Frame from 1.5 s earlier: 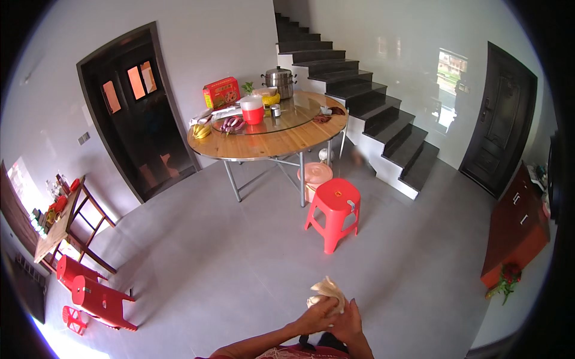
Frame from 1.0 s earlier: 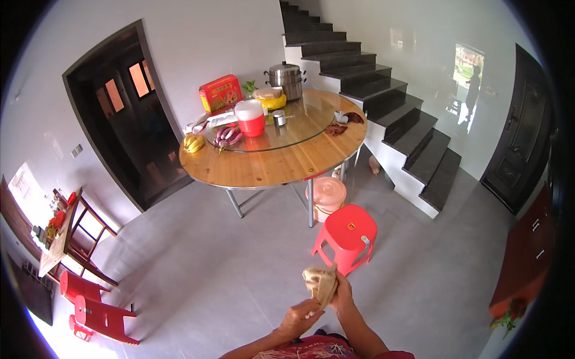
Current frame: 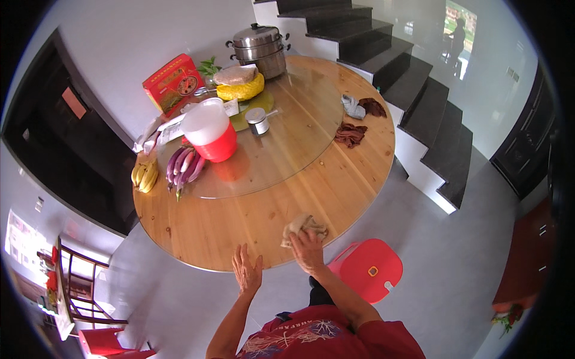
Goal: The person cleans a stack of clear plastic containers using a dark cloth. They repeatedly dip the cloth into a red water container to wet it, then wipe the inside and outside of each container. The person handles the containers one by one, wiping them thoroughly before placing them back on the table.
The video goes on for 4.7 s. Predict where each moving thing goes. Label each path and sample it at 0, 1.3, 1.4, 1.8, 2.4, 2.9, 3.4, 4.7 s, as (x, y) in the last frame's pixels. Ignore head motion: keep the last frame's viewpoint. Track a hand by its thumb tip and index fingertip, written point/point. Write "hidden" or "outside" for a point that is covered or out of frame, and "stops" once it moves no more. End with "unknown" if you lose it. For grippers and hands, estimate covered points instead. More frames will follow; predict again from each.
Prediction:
beige cloth: (304, 230) (261, 230) (272, 232) (351, 172) (263, 205) (273, 215) (299, 194) (306, 184)
clear round plastic lid: (204, 118) (204, 118) (204, 118) (204, 118) (204, 118) (204, 118) (202, 120) (195, 139)
left hand: (259, 258)/(245, 245) (263, 252)/(242, 236) (267, 256)/(247, 238) (265, 265)/(245, 245) (266, 261)/(247, 245) (214, 169)/(198, 151) (212, 140)/(208, 134) (193, 154)/(192, 157)
right hand: (293, 245)/(292, 235) (261, 256)/(254, 242) (279, 256)/(271, 241) (352, 190)/(353, 174) (267, 234)/(257, 216) (287, 233)/(277, 225) (309, 213)/(302, 203) (311, 200)/(308, 186)

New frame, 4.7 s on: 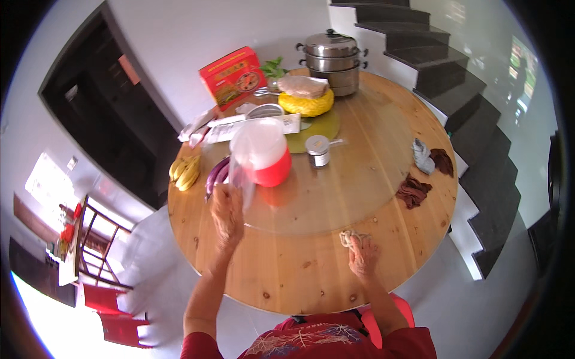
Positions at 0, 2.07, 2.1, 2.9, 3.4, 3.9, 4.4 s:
beige cloth: (353, 239) (434, 204) stops
dark reddish-brown cloth: (413, 191) (305, 221) (290, 236) (254, 252) (262, 254) (268, 243) (244, 246)
clear round plastic lid: (241, 172) (294, 244) (294, 245) (283, 265) (271, 256) (255, 270) (270, 269)
left hand: (236, 190)/(234, 192) (293, 258)/(284, 241) (293, 261)/(284, 243) (282, 284)/(268, 263) (237, 280)/(245, 252) (244, 290)/(234, 263) (236, 281)/(253, 254)
right hand: (352, 250)/(354, 236) (310, 243)/(306, 228) (293, 259)/(287, 244) (256, 272)/(248, 259) (260, 283)/(252, 269) (271, 235)/(268, 225) (248, 248)/(231, 236)

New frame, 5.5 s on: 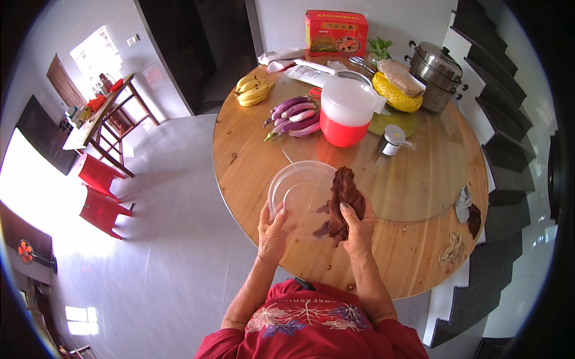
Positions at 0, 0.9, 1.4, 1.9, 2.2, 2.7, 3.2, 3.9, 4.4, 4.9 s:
dark reddish-brown cloth: (343, 203) (276, 218) (315, 188) (284, 200) (314, 191) (273, 225) (281, 215) (300, 206) (282, 203) (327, 229)
clear round plastic lid: (305, 199) (305, 223) (295, 220) (292, 216) (295, 214) (272, 197) (283, 205) (279, 221) (299, 224) (282, 211)
left hand: (280, 211)/(271, 196) (254, 219)/(281, 202) (267, 226)/(270, 194) (249, 217)/(260, 196) (274, 222)/(272, 191) (242, 207)/(254, 182) (250, 211)/(270, 192) (253, 225)/(255, 200) (268, 226)/(273, 203) (252, 218)/(255, 205)
right hand: (342, 204)/(349, 188) (275, 239)/(263, 221) (308, 202)/(312, 179) (264, 215)/(259, 190) (312, 191)/(312, 177) (288, 237)/(273, 224) (288, 223)/(284, 202) (301, 220)/(299, 199) (282, 221)/(277, 197) (326, 230)/(327, 218)

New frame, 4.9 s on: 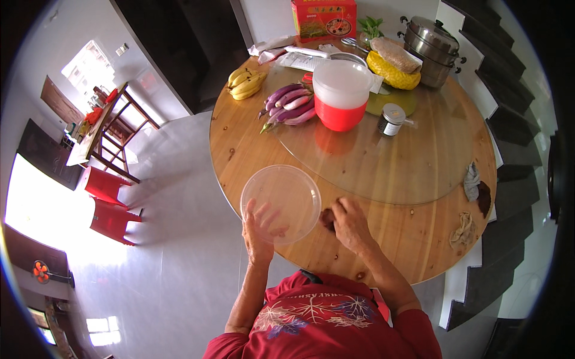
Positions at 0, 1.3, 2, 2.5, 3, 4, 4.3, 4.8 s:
dark reddish-brown cloth: (330, 218) (309, 188) (336, 236) (352, 223) (349, 225) stops
clear round plastic lid: (280, 204) (311, 217) (292, 195) stops
left hand: (251, 214)/(254, 200) (281, 217)/(284, 208) (269, 197)/(268, 196) (276, 195)/(258, 186) (331, 104)/(335, 85) (340, 96)/(337, 90) (335, 92)/(332, 87) (340, 92)/(341, 89)
right hand: (329, 219)/(328, 206) (308, 194)/(304, 181) (344, 236)/(338, 223) (352, 231)/(356, 218) (349, 233)/(353, 221) stops

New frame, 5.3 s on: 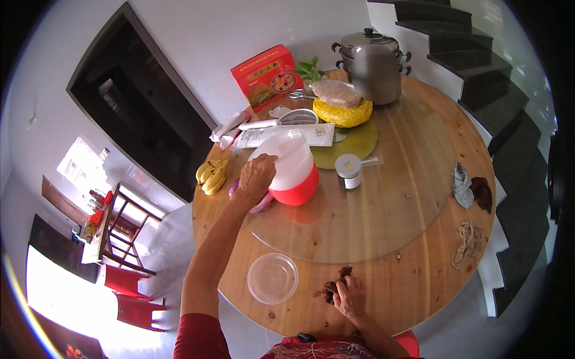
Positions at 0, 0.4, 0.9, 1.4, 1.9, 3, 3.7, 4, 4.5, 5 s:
dark reddish-brown cloth: (334, 286) (335, 286) (335, 287) (336, 285) (285, 271) (254, 269) (240, 295) (245, 302) (292, 283) (259, 284)
clear round plastic lid: (278, 155) (279, 158) (268, 149) (220, 216) (285, 291) (269, 303) (261, 295) (264, 298) (254, 299) (281, 302)
left hand: (274, 167)/(276, 162) (283, 166)/(279, 164) (274, 155)/(269, 151) (209, 231)/(213, 231) (275, 294)/(268, 282) (268, 318)/(256, 293) (217, 312)/(241, 283) (222, 314)/(248, 285) (237, 310)/(239, 286) (243, 310)/(259, 289)
right hand: (337, 294)/(338, 283) (338, 294)/(339, 284) (338, 294)/(339, 284) (342, 291)/(339, 279) (291, 288)/(280, 279) (256, 279)/(249, 267) (246, 321)/(232, 312) (251, 323)/(236, 315) (287, 280)/(285, 265) (253, 301)/(245, 291)

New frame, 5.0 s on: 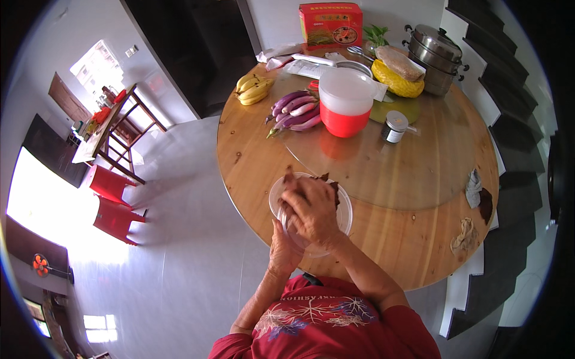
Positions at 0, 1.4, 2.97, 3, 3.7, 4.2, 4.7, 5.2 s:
dark reddish-brown cloth: (305, 190) (324, 218) (312, 209) (315, 211) (289, 211) (294, 194) (281, 228) (306, 205)
clear round plastic lid: (316, 218) (305, 210) (295, 215) (295, 215) (289, 213) (299, 218) (291, 213) (292, 212)
left hand: (270, 219)/(289, 203) (273, 207)/(281, 196) (272, 226)/(268, 196) (272, 225)/(268, 196) (246, 219)/(262, 196) (254, 218)/(275, 198) (249, 215)/(265, 193) (264, 215)/(266, 193)
right hand: (290, 209)/(289, 193) (316, 230)/(321, 206) (317, 203)/(317, 189) (318, 207)/(318, 193) (287, 233)/(278, 210) (297, 195)/(296, 177) (278, 242)/(264, 229) (311, 202)/(308, 186)

